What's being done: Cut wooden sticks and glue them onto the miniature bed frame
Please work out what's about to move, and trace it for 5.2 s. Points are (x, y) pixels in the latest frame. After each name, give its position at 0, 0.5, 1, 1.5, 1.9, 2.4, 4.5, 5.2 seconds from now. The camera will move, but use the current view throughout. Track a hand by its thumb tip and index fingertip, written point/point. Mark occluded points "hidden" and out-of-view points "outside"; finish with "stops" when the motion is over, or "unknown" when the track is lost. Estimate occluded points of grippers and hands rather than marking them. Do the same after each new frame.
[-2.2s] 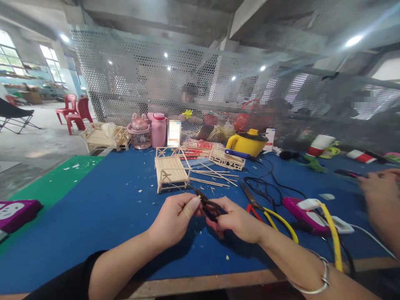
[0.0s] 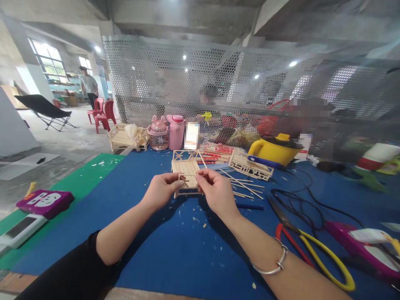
left hand: (185, 181)/(187, 176) (187, 183)/(190, 177) (190, 182)/(189, 177) (190, 182)/(184, 170) (189, 182)/(184, 170) (189, 183)/(185, 171) (136, 145)/(128, 169) (194, 208)/(201, 198)
right hand: (196, 174)/(195, 175) (189, 180)/(185, 178) (188, 178)/(185, 176) (190, 178)/(186, 179) (189, 179)/(186, 178) (188, 180)/(185, 179) (284, 153)/(279, 150) (204, 176)/(193, 180)

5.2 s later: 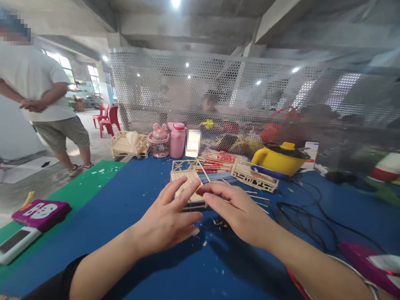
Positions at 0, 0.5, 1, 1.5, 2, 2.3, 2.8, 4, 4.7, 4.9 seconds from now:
blue hot glue gun: (266, 172) (266, 172) (266, 172) (261, 168) (265, 155) (224, 194) (215, 193) (218, 196) (211, 195) (211, 196)
left hand: (192, 225)/(200, 214) (198, 245)/(203, 234) (169, 186)/(174, 187) (182, 206)/(181, 189) (184, 199)/(185, 195) (186, 198)/(186, 195) (186, 196)/(188, 198) (185, 198)/(184, 198) stops
right hand: (202, 193)/(191, 196) (214, 196)/(211, 203) (298, 257)/(281, 247) (255, 167)/(257, 164) (261, 163)/(261, 166) (226, 203)/(217, 199) (217, 202)/(210, 198) (218, 208)/(209, 198) (213, 205)/(202, 188) (212, 206)/(203, 189)

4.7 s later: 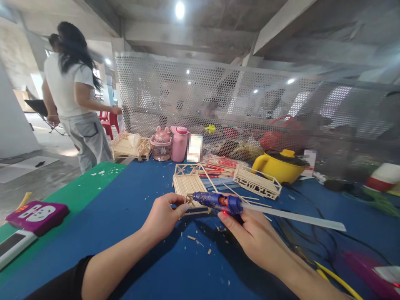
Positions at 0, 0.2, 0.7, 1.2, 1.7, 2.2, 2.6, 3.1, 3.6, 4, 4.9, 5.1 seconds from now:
miniature wooden bed frame: (190, 186) (190, 186) (191, 186) (191, 187) (192, 188) (192, 188) (193, 190) (194, 192) (194, 196) stops
blue hot glue gun: (219, 202) (219, 203) (223, 201) (231, 204) (227, 206) (228, 215) (280, 188) (245, 204) (233, 204) (232, 204) (236, 202) (258, 198)
right hand: (221, 212)/(209, 194) (220, 214)/(210, 195) (224, 213)/(213, 202) (233, 213)/(222, 205) (226, 214)/(218, 209) (228, 225)/(220, 209) (274, 198)/(268, 197) (240, 212)/(236, 195) (231, 210)/(227, 193) (230, 211)/(229, 193) (234, 209)/(232, 192) (252, 204)/(251, 187)

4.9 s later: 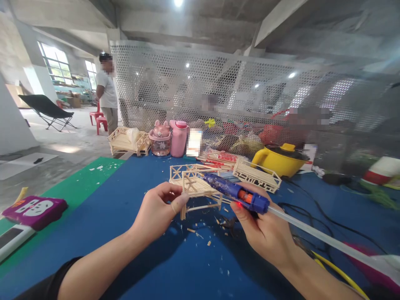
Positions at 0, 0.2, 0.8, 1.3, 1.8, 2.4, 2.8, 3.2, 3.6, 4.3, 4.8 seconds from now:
blue hot glue gun: (238, 193) (260, 189) (267, 168) (261, 170) (268, 172) stops
short wooden stick piece: (191, 230) (191, 230) (191, 230) (191, 230) (189, 230) (208, 206) (203, 213) (197, 211) (196, 212) (196, 211) (192, 203)
left hand: (188, 195)/(185, 196) (187, 193)/(184, 194) (186, 193)/(185, 194) (185, 196)/(185, 196) (185, 198)/(185, 198) (181, 210)/(180, 211) (183, 203)/(179, 185) (196, 216)/(196, 208) (195, 216)/(195, 210) (196, 217)/(197, 216) (188, 206)/(181, 180)
right hand: (235, 201)/(233, 185) (253, 196)/(253, 179) (265, 170)/(268, 168) (263, 172)/(264, 173) (192, 229)/(190, 230) (214, 209)/(209, 208) (207, 210)/(205, 213) (201, 208)/(201, 215) (199, 212)/(200, 218) (199, 211)/(198, 216) (197, 199)/(195, 201)

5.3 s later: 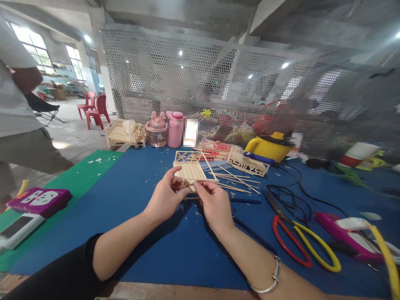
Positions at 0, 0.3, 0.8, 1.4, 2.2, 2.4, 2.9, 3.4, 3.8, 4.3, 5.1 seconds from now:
miniature wooden bed frame: (193, 172) (192, 171) (192, 172) (193, 171) (198, 175) (198, 175) (198, 175) (198, 175) (195, 174) (194, 174) (202, 174)
left hand: (189, 188)/(182, 168) (188, 189)/(182, 167) (189, 187)/(183, 167) (189, 188)/(181, 167) (174, 169)/(168, 160) (178, 168)/(169, 155) (179, 170)/(172, 156) (186, 184)/(183, 179) (188, 190)/(182, 193) (187, 190)/(183, 193) (196, 187)/(185, 162)
right hand: (195, 182)/(192, 184) (193, 182)/(192, 184) (191, 183)/(191, 183) (193, 184)/(193, 183) (229, 175)/(230, 187) (226, 169)/(230, 180) (212, 168)/(209, 165) (207, 185)/(200, 170) (199, 185)/(197, 165) (199, 181)/(197, 164) (220, 176)/(219, 169)

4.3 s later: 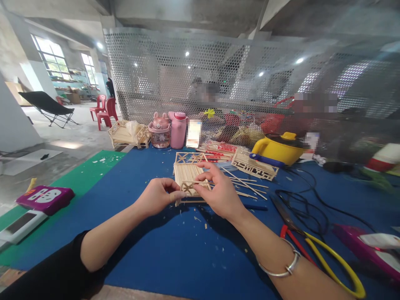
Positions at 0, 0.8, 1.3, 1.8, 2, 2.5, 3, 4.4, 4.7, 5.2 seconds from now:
miniature wooden bed frame: (190, 177) (197, 177) stops
left hand: (185, 193)/(181, 196) (194, 190)/(184, 164) (194, 187)/(182, 160) (191, 187)/(183, 163) (189, 189)/(183, 175) (190, 198)/(184, 193) (190, 193)/(184, 186) (173, 155)/(169, 160) (173, 167)/(169, 183) (187, 193)/(182, 193)
right hand: (197, 184)/(196, 166) (220, 180)/(219, 171) (216, 182)/(212, 181) (217, 181)/(214, 178) (214, 183)/(209, 183) stops

